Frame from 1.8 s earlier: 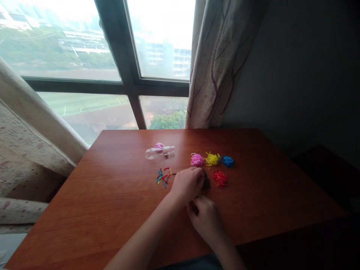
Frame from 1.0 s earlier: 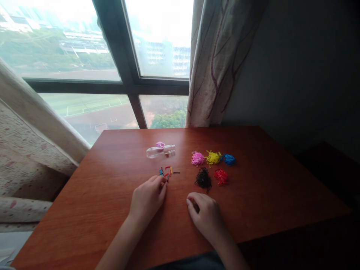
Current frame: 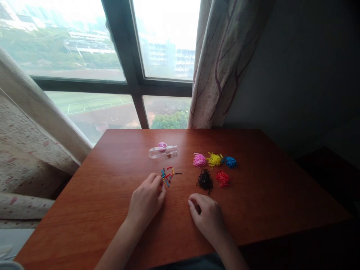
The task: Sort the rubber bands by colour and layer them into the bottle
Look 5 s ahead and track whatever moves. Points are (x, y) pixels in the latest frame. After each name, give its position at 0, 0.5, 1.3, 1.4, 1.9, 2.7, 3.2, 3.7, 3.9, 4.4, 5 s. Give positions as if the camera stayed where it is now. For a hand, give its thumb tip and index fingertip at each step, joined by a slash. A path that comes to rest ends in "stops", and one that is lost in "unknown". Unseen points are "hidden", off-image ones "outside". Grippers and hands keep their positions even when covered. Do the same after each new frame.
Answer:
pale yellow rubber band: hidden (172, 239) (180, 253) (180, 253) (180, 253) (180, 253) (180, 253) (180, 253) (180, 253) (180, 253) hidden
yellow rubber band: hidden hidden hidden hidden (164, 180) (181, 185) (214, 157) (211, 159) hidden hidden hidden
left hand: (162, 186)/(162, 188) (182, 214)/(177, 234) (163, 182)/(163, 183) (162, 182)/(163, 183) (162, 181)/(163, 181) (176, 187)/(179, 188) (177, 193)/(181, 192) (166, 186)/(169, 186) (164, 183)/(166, 184) (167, 186)/(169, 187) (162, 180)/(162, 180)
right hand: (193, 202)/(190, 206) (193, 202)/(191, 206) (191, 204)/(189, 208) (190, 205)/(188, 209) (191, 204)/(189, 209) (183, 187)/(180, 187) (215, 158)/(213, 158) (211, 161)/(209, 158) (195, 171)/(192, 171) (183, 182)/(180, 183) (159, 236)/(151, 229)

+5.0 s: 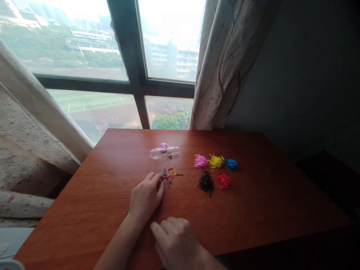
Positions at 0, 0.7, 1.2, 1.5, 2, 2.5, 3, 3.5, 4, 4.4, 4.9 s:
blue rubber band: hidden hidden hidden (169, 183) (170, 183) (169, 182) (171, 183) (238, 161) (234, 165) hidden hidden
left hand: (163, 181)/(163, 181) (159, 180)/(159, 181) (160, 183)/(161, 182) (164, 185)/(167, 183) (165, 184)/(167, 184) (164, 183)/(165, 183) (167, 185)/(169, 185) stops
right hand: (160, 238)/(152, 231) (169, 215)/(164, 215) (174, 187)/(173, 188) (172, 188)/(170, 180) (175, 186)/(171, 185) (175, 186)/(172, 184) (174, 186)/(171, 187) (241, 161)/(240, 161) (236, 166)/(235, 166) (190, 201)/(185, 202) (192, 201)/(187, 201)

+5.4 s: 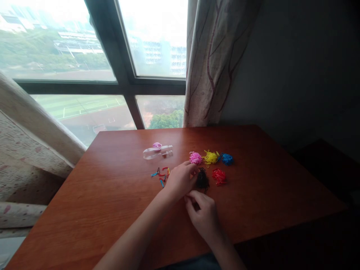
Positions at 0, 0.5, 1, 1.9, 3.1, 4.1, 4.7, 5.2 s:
blue rubber band: (154, 175) (154, 175) (154, 175) hidden hidden (167, 188) (171, 192) (233, 158)
left hand: (196, 175)/(197, 175) (163, 174)/(165, 173) (153, 177)/(154, 175) (157, 179)/(158, 178) (159, 182)/(160, 183) (162, 191)/(164, 191) (165, 194)/(169, 194) (165, 194)/(166, 195)
right hand: (189, 198)/(185, 201) (186, 199)/(182, 199) (186, 199)/(182, 201) (183, 200)/(179, 202) (183, 200)/(179, 202) (184, 200)/(179, 202) (176, 193)/(173, 195) (234, 157)/(234, 157)

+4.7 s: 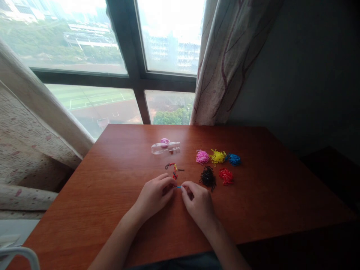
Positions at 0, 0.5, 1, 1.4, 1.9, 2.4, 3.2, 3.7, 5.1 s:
blue rubber band: (178, 187) (241, 158) (240, 160) hidden hidden hidden hidden hidden hidden
left hand: (172, 189)/(176, 189) (172, 189)/(173, 190) (172, 189)/(172, 189) (173, 189)/(172, 190) (171, 182)/(171, 185) (173, 179)/(173, 181) (216, 170)/(218, 167) (166, 173)/(167, 173) (172, 175)/(173, 176)
right hand: (183, 189)/(180, 190) (243, 158)/(242, 158) (242, 162)/(241, 160) (224, 179)/(222, 176) (219, 186)/(215, 184) (215, 194)/(209, 191) (210, 199)/(204, 197) (196, 200)/(190, 198) (189, 196)/(183, 195)

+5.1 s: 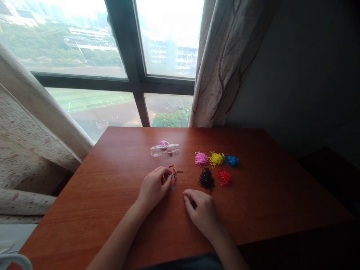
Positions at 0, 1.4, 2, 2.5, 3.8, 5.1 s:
left hand: (171, 177)/(172, 178) (166, 176)/(168, 176) (166, 177)/(167, 179) (166, 177)/(167, 178) (166, 177)/(168, 177) (168, 170)/(167, 171)
right hand: (188, 198)/(182, 197) (181, 178)/(178, 177) (174, 191)/(178, 190) (186, 193)/(185, 196) (193, 184)/(191, 187) (183, 195)/(179, 198)

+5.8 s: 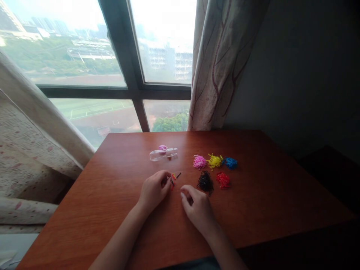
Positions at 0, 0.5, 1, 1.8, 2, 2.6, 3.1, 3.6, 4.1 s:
red rubber band: (171, 178) (179, 192) (223, 179) hidden hidden hidden hidden hidden hidden
black rubber band: (178, 175) (178, 175) (178, 175) (178, 175) (178, 175) (178, 175) (191, 175) (205, 175) hidden
left hand: (170, 180)/(170, 181) (175, 192)/(176, 193) (171, 189)/(173, 189) (168, 187)/(170, 188) (168, 187)/(170, 189) (173, 179)/(175, 178) (180, 175)/(179, 179) (200, 179)/(201, 182) (195, 176)/(196, 177)
right hand: (185, 195)/(181, 192) (184, 194)/(181, 194) (223, 180)/(223, 179) (197, 195)/(192, 194) (183, 199)/(179, 200) (184, 200)/(179, 202) (184, 199)/(179, 202) (186, 202)/(183, 204) (184, 200)/(180, 202)

